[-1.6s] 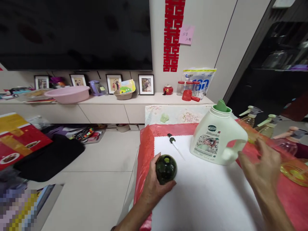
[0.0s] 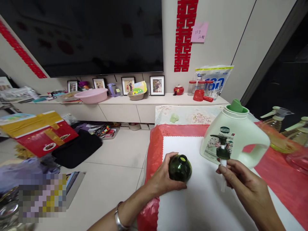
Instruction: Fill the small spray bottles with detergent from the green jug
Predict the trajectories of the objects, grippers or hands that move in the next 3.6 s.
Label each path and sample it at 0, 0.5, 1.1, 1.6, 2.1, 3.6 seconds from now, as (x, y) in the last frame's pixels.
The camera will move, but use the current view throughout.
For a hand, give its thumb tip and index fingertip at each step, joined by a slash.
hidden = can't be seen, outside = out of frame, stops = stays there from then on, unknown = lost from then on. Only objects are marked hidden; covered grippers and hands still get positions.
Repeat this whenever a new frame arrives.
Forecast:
dark green round bottle: (180, 169) (188, 171) (199, 182) stops
dark green pump head with white tube: (223, 153) (246, 162) (221, 168) (214, 167) (213, 166) (206, 170)
left hand: (185, 190)/(177, 156) (195, 195)/(185, 156) (205, 214)/(193, 161) (163, 197)/(162, 170) (166, 145)/(163, 136) (212, 180)/(209, 170)
right hand: (221, 169)/(222, 168) (230, 173)/(230, 167) (213, 175)/(212, 170) (206, 176)/(205, 168) (206, 176)/(204, 168) (207, 180)/(203, 168)

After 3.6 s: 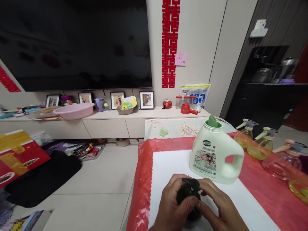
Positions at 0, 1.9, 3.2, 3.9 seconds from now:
left hand: (199, 199)/(197, 187) (197, 201)/(194, 191) (194, 199)/(190, 189) (193, 193)/(194, 194)
right hand: (196, 199)/(191, 186) (194, 198)/(190, 190) (194, 198)/(190, 191) (191, 200)/(187, 191)

